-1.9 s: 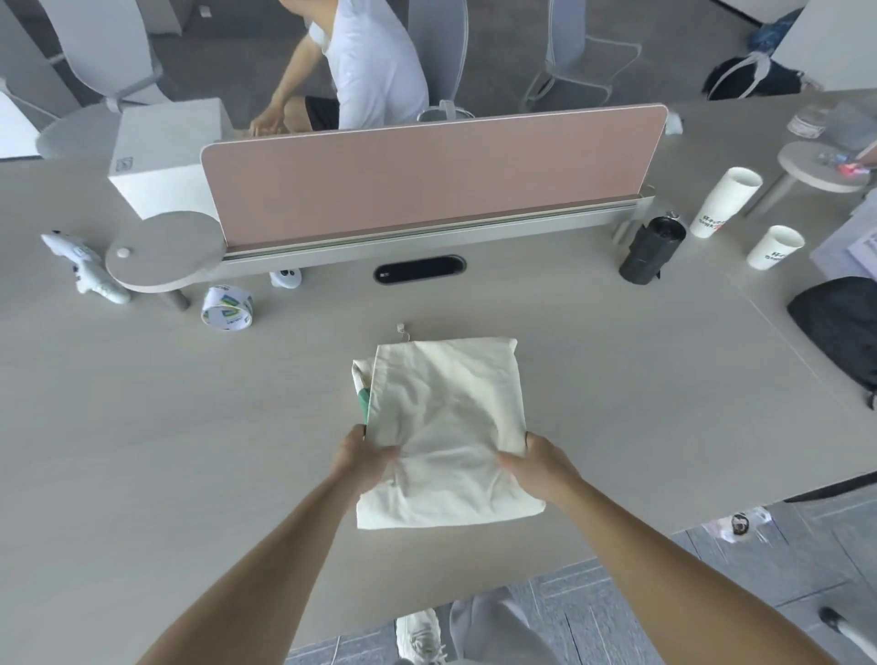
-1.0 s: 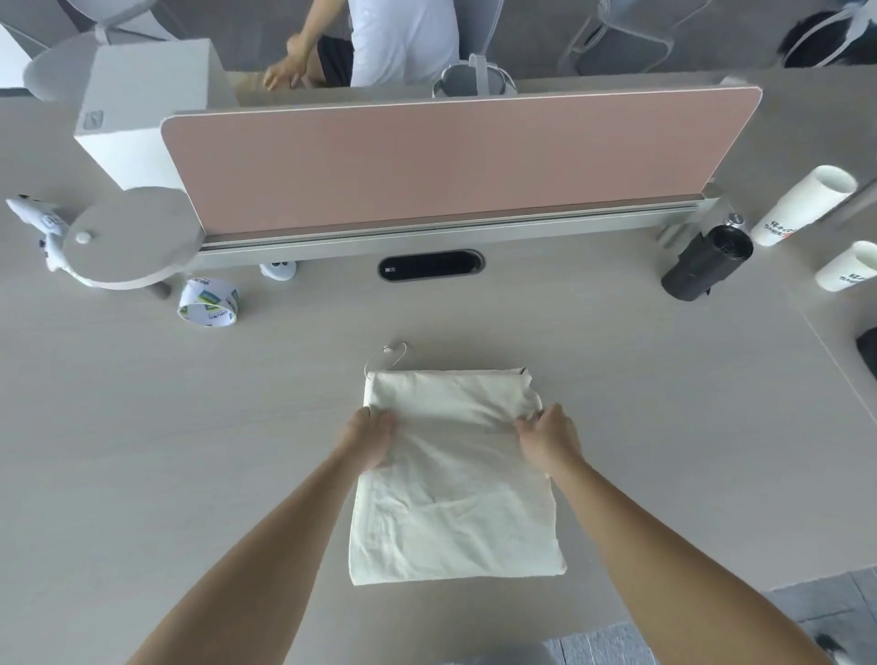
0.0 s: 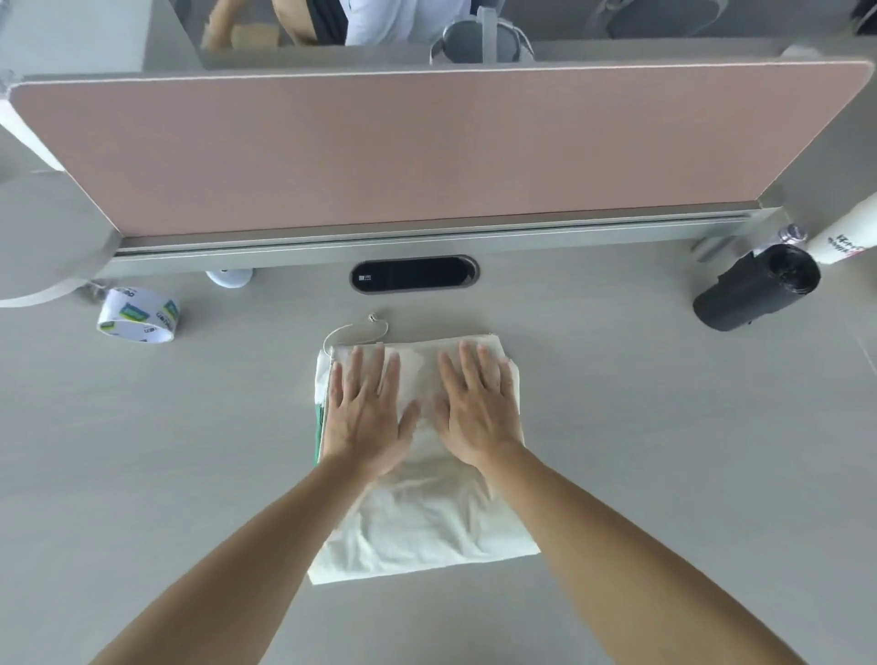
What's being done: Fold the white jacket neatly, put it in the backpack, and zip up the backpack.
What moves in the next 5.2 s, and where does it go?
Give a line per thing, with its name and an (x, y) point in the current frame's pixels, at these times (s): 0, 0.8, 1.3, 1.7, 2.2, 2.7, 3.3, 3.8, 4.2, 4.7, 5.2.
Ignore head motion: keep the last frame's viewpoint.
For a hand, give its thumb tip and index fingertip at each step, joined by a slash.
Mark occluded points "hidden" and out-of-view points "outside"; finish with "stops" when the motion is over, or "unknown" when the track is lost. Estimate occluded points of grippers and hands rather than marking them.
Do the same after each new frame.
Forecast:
folded cream-white cloth: (422, 459) (424, 457) (411, 452) (373, 492) outside outside hidden hidden outside outside outside
left hand: (417, 401)/(391, 356) (407, 463)/(375, 407) (364, 441)/(322, 387) (281, 529)/(303, 472) outside unknown
right hand: (437, 395)/(448, 358) (449, 440)/(473, 397) (454, 432)/(465, 380) (401, 478)/(395, 425) outside unknown

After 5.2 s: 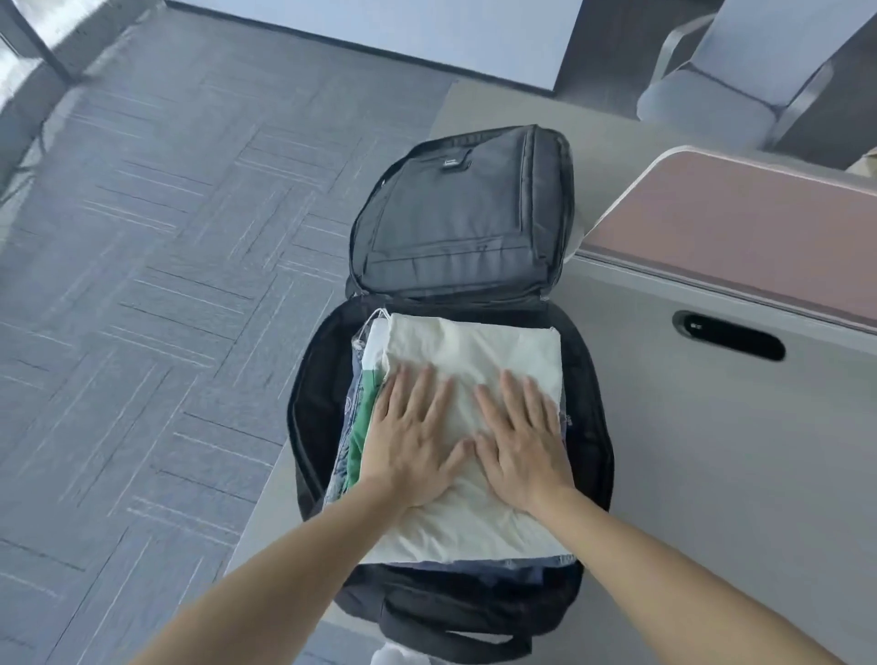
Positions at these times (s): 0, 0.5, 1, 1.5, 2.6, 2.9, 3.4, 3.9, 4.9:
folded cream-white cloth: (466, 439) (456, 412) (456, 412) (456, 412) (456, 412) hidden hidden hidden hidden
black backpack: (452, 391) (452, 391) (447, 331) (452, 290) (461, 507) (462, 483) (464, 486) (482, 446) (476, 444)
left hand: (472, 433)/(446, 371) (431, 312)/(411, 293) (397, 200)/(368, 216) (355, 122)/(362, 162) (235, 496)/(280, 449) (266, 635)/(327, 574) (273, 645)/(323, 574) (296, 528)/(319, 490) (320, 544)/(326, 535)
right hand: (478, 432)/(484, 383) (528, 241)/(544, 225) (533, 142)/(557, 137) (613, 29)/(633, 51) (805, 504)/(727, 476) outside outside/(433, 663) (382, 588)/(385, 482) (347, 531)/(376, 455)

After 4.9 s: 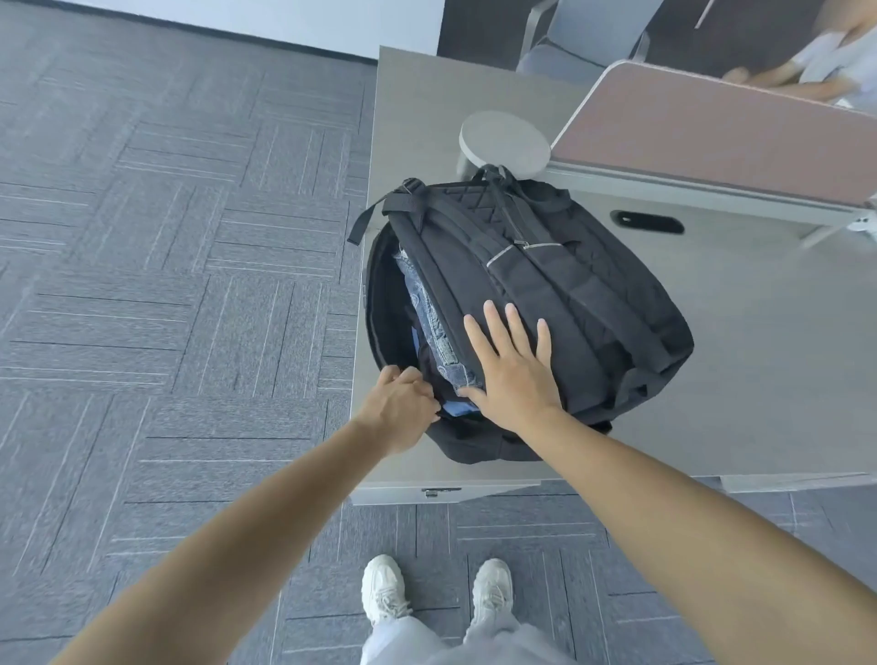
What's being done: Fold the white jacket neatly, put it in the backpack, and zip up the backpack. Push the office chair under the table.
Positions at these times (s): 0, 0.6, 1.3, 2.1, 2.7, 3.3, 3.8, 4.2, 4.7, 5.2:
black backpack: (521, 315) (518, 318) (506, 316) (486, 317) (439, 338) (449, 339) (505, 319) (505, 319) hidden hidden
left hand: (434, 412)/(431, 410) (459, 432)/(448, 410) (437, 376)/(443, 371) (406, 352)/(423, 355) (406, 368)/(401, 376) (482, 307)/(462, 294) (225, 238)/(218, 244) (91, 100)/(93, 105) outside outside
right hand: (460, 387)/(474, 316) (467, 389)/(476, 316) (523, 409)/(514, 370) (595, 327)/(625, 314) (621, 329)/(609, 347) (547, 280)/(539, 265) (327, 223)/(329, 218) (237, 104)/(249, 107) outside outside

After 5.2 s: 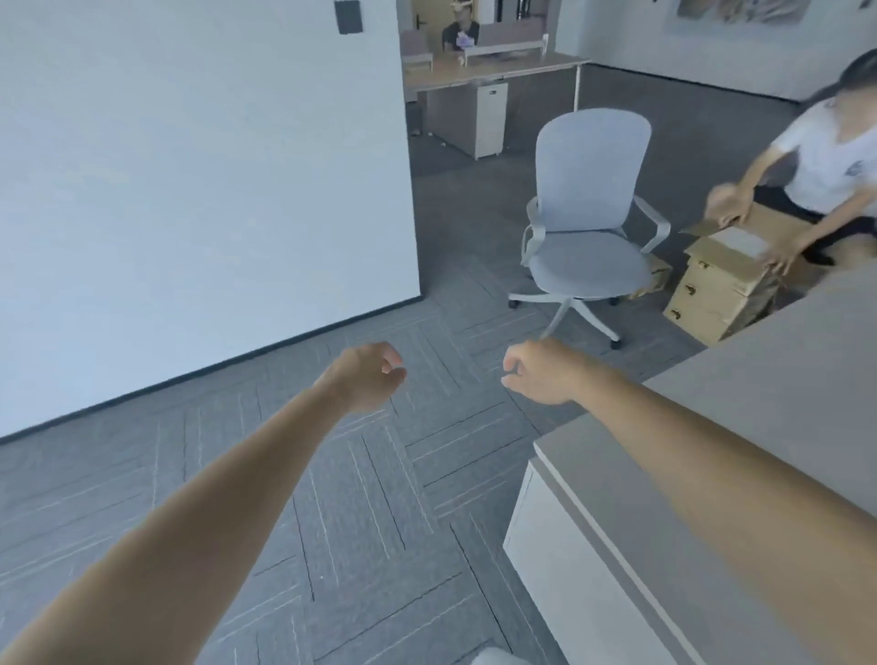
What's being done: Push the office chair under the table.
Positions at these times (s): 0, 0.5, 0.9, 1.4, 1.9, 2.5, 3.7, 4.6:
light gray office chair: (586, 222) (586, 222) (586, 222) (586, 222) (586, 222) (591, 218) (627, 284) (743, 363)
left hand: (402, 365)/(402, 361) (433, 201)/(435, 205) (445, 137)/(445, 141) (499, 105)/(500, 108) (552, 103)/(554, 105) (602, 116)/(605, 124) (623, 166)/(639, 173) (777, 224)/(799, 224)
right hand: (504, 375)/(508, 369) (505, 210)/(512, 209) (494, 150)/(504, 157) (531, 119)/(540, 119) (556, 113)/(577, 114) (566, 124)/(585, 119) (613, 167)/(607, 169) (766, 229)/(765, 238)

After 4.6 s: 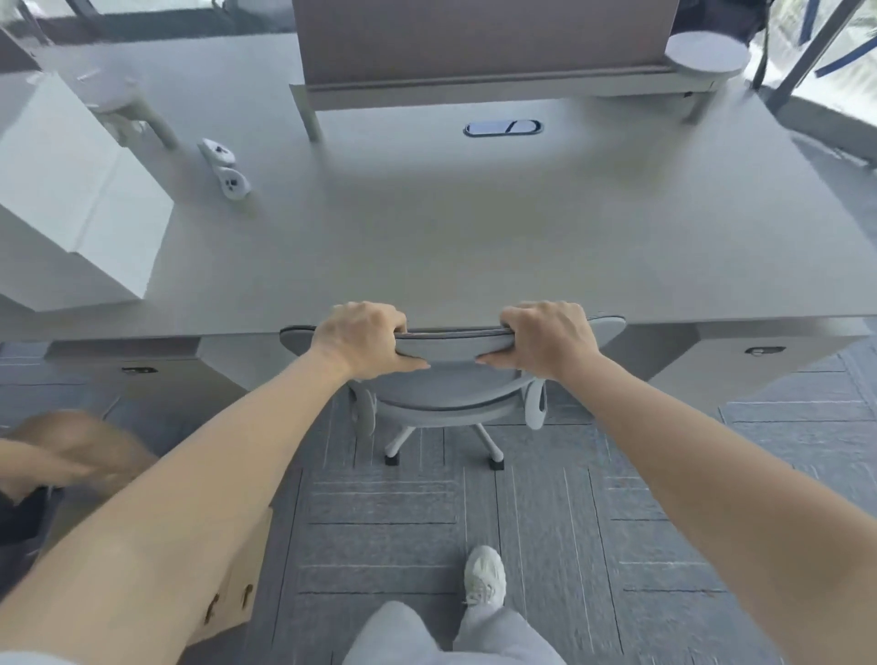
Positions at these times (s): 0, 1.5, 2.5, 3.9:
left hand: (428, 363)/(397, 343) outside outside outside
right hand: (476, 357)/(516, 335) outside outside outside

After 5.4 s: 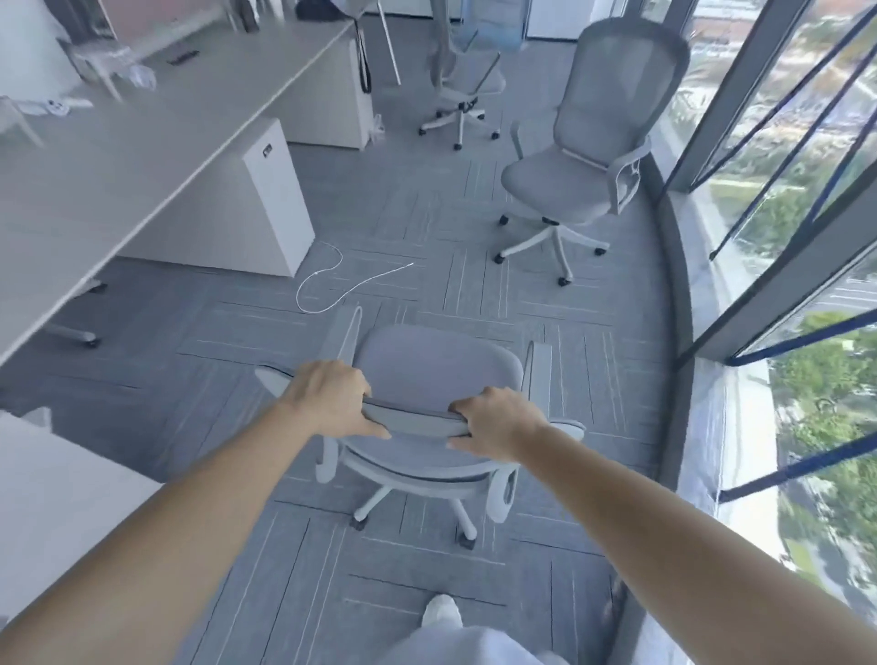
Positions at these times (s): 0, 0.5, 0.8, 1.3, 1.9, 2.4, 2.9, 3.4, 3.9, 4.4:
gray mesh-back office chair: (425, 418) (450, 358) (418, 339) (333, 284) (237, 210) (150, 190) (131, 170) (163, 131) hidden hidden
left hand: (395, 436)/(357, 413) (449, 371)/(422, 369) (417, 343)/(390, 343) (333, 276)/(311, 282) (227, 204)/(207, 213) (130, 188)/(110, 204) (118, 178)/(105, 188) (248, 83)/(242, 82) (483, 52)/(480, 54) (601, 48)/(601, 49)
right hand: (446, 435)/(451, 412) (506, 347)/(503, 335) (467, 304)/(463, 288) (371, 245)/(369, 224) (255, 183)/(251, 171) (167, 167)/(165, 159) (155, 161)/(153, 152) (294, 88)/(291, 87) (527, 60)/(533, 60) (642, 57)/(651, 60)

